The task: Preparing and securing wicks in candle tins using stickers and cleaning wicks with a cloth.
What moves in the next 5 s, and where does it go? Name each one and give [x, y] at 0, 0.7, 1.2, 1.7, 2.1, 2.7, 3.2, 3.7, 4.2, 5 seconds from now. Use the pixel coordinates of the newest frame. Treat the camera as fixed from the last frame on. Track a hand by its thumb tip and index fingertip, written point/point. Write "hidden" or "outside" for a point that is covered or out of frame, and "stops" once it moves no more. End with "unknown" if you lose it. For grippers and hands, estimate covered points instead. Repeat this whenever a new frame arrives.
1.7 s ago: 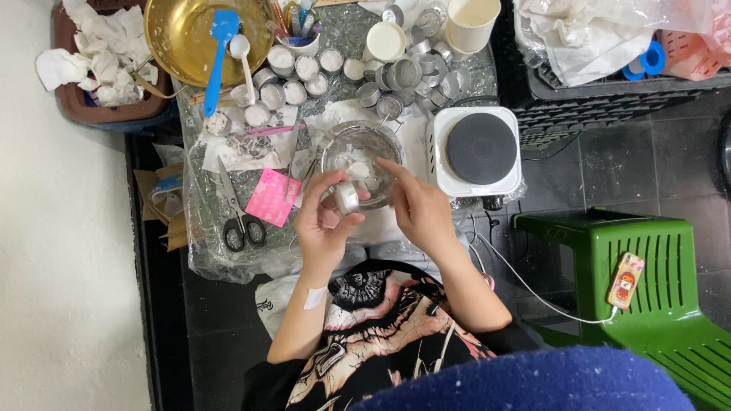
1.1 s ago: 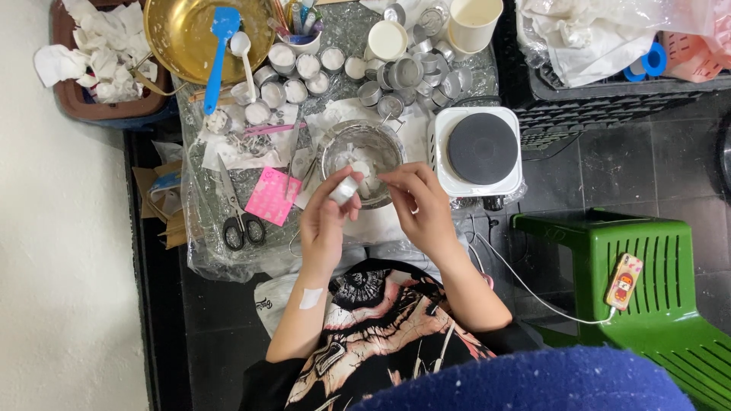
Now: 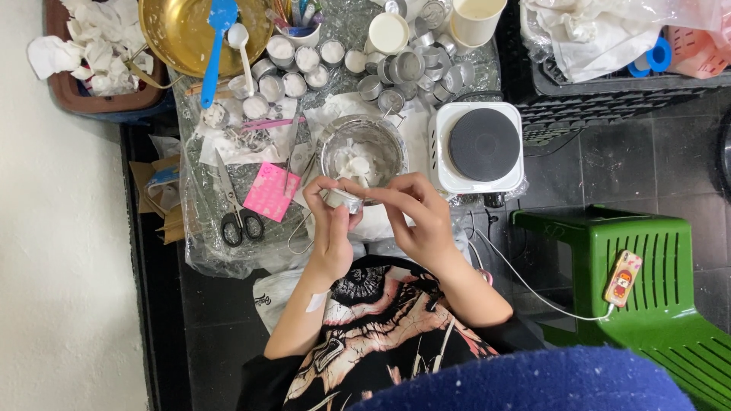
left hand: [342, 205]/[334, 185] [343, 197]/[335, 178] [343, 196]/[335, 178] [344, 197]/[342, 174] [342, 198]/[343, 174] [351, 201]/[352, 187] [358, 203]/[356, 188] [360, 203]/[356, 190] [367, 203]/[359, 190] [373, 205]/[341, 186]
right hand: [388, 200]/[374, 190] [385, 177]/[382, 159] [371, 175]/[375, 170] [382, 179]/[372, 168] [371, 197]/[370, 189] [378, 197]/[372, 191] [380, 194]/[374, 191] [380, 194]/[373, 191] [382, 193]/[377, 189] [375, 181]/[374, 174]

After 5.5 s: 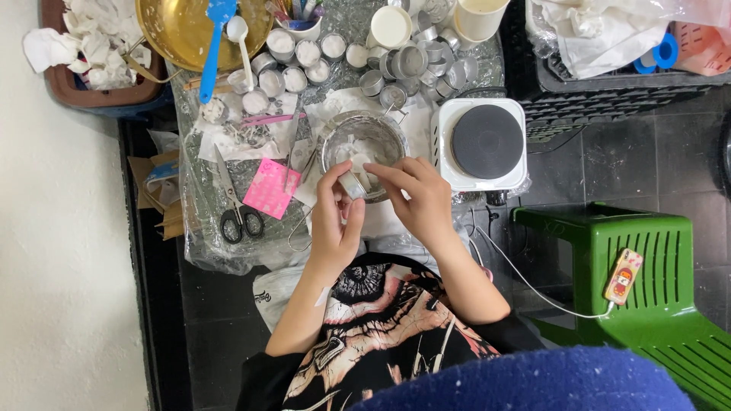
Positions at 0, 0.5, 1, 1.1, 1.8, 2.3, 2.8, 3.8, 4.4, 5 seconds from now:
left hand: [361, 198]/[346, 165] [343, 191]/[346, 166] [325, 184]/[348, 167] [327, 185]/[345, 167] [350, 192]/[348, 166] [354, 194]/[352, 170] [353, 195]/[350, 172] [352, 196]/[345, 171] [358, 200]/[339, 167] [365, 205]/[352, 169]
right hand: [383, 179]/[369, 164] [383, 171]/[389, 170] [383, 176]/[371, 156] [383, 172]/[376, 154] [374, 192]/[375, 186] [381, 190]/[378, 186] [398, 182]/[377, 158] [375, 176]/[384, 169] [389, 179]/[379, 154] [387, 182]/[384, 176]

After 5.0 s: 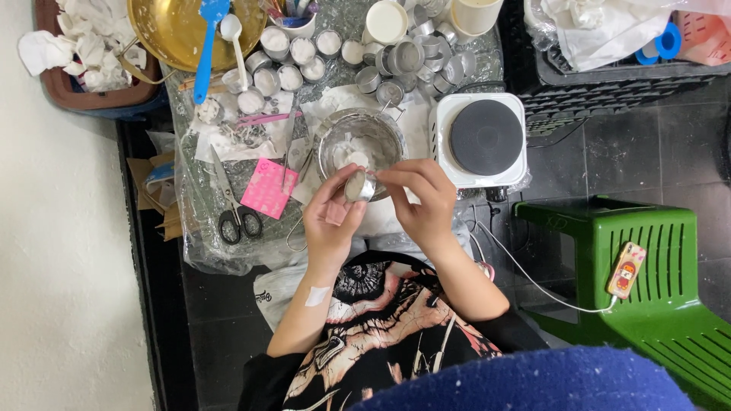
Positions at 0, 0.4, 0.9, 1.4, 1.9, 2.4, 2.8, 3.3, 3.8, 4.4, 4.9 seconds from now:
small metal candle tin with white wax: [360, 186] [359, 186] [357, 186] [356, 186] [359, 187] [352, 188] [345, 181] [343, 185] [342, 185] [350, 191] [351, 191]
left hand: [365, 202]/[351, 167] [364, 204]/[349, 168] [363, 204]/[347, 167] [363, 203]/[346, 168] [364, 204]/[346, 168] [346, 204]/[348, 165] [340, 192]/[339, 156] [332, 196]/[338, 166] [334, 199]/[336, 169] [348, 204]/[341, 177] [347, 203]/[344, 175]
right hand: [385, 179]/[383, 173] [389, 179]/[385, 171] [385, 184]/[381, 178] [383, 191]/[376, 188] [385, 178]/[385, 172] [382, 187]/[384, 183] [390, 178]/[379, 162] [370, 170]/[377, 164] [378, 172]/[367, 160] [373, 197]/[373, 194] [377, 202]/[376, 196]

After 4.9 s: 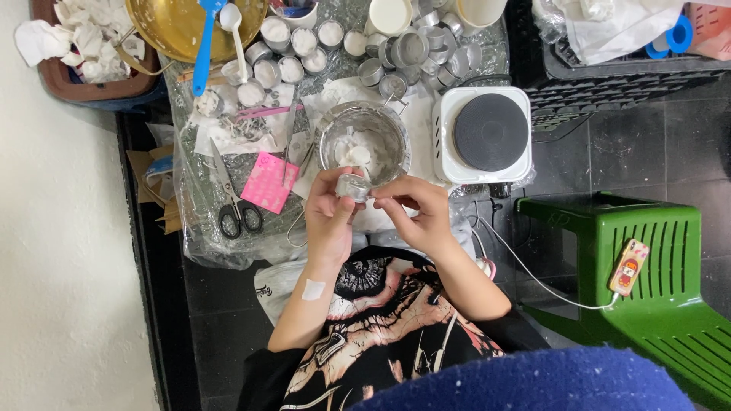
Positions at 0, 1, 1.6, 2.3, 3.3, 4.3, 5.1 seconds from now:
small metal candle tin with white wax: [353, 188] [351, 187] [353, 189] [355, 194] [360, 195] [360, 186] [341, 198]
thin metal pin: [372, 199] hidden hidden hidden hidden [386, 179] [377, 171]
left hand: [348, 201]/[346, 172] [342, 190]/[344, 168] [355, 194]/[347, 169] [359, 199]/[354, 173] [358, 193]/[361, 173] [353, 205]/[356, 170] [337, 215]/[334, 183]
right hand: [379, 200]/[378, 194] [375, 196]/[372, 192] [378, 198]/[375, 194] [383, 202]/[377, 199] [386, 202]/[381, 197] [395, 181]/[393, 175] [363, 173]/[368, 168]

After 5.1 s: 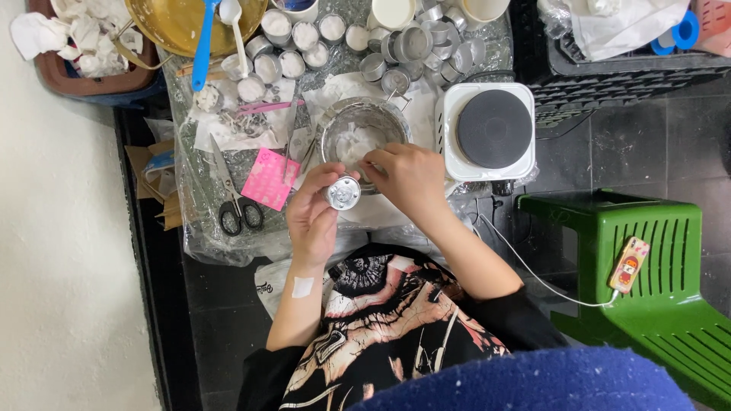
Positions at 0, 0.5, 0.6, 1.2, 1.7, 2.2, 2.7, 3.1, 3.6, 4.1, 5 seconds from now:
small metal candle tin with white wax: [343, 192] [346, 179] [348, 175] [362, 175] [364, 179] [346, 176] [343, 172] [343, 174] [354, 177] [356, 182] [365, 191]
thin metal pin: [379, 164] [374, 160] [373, 159] [387, 160] [398, 161] [392, 161] [385, 160] [380, 160] [370, 173] [375, 174] [378, 178]
left hand: [338, 209]/[335, 176] [339, 198]/[330, 162] [344, 191]/[334, 160] [361, 192]/[350, 161] [363, 196]/[351, 167] [354, 192]/[339, 163] [354, 185]/[333, 153] [360, 184]/[327, 157] [370, 191]/[342, 159] [373, 198]/[348, 162] [378, 210]/[364, 171]
right hand: [364, 167]/[369, 162] [370, 162]/[375, 141] [380, 166]/[381, 154] [387, 179]/[380, 170] [404, 166]/[406, 160] [386, 157]/[381, 151] [386, 162]/[376, 140] [389, 163]/[387, 154] [381, 177]/[377, 168] [392, 178]/[386, 170] [395, 182]/[388, 178]

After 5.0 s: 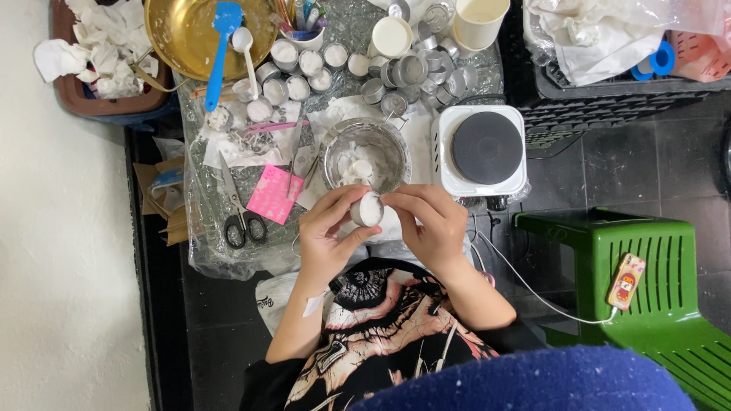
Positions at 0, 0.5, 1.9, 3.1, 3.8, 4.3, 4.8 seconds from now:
small metal candle tin with white wax: [367, 209] [371, 205] [372, 216] [346, 209] [354, 200] [355, 194] [345, 187]
thin metal pin: [379, 196] hidden hidden [364, 167] hidden hidden hidden
left hand: [379, 227]/[366, 189] [381, 220]/[371, 188] [380, 239]/[372, 197] [324, 224]/[343, 184] [367, 210]/[334, 178] [363, 207]/[346, 174] [352, 201]/[336, 172]
right hand: [395, 201]/[389, 196] [399, 199]/[390, 193] [398, 213]/[392, 211] [368, 172]/[374, 167] [377, 173]/[363, 148] [394, 176]/[376, 168] [393, 178]/[377, 159]

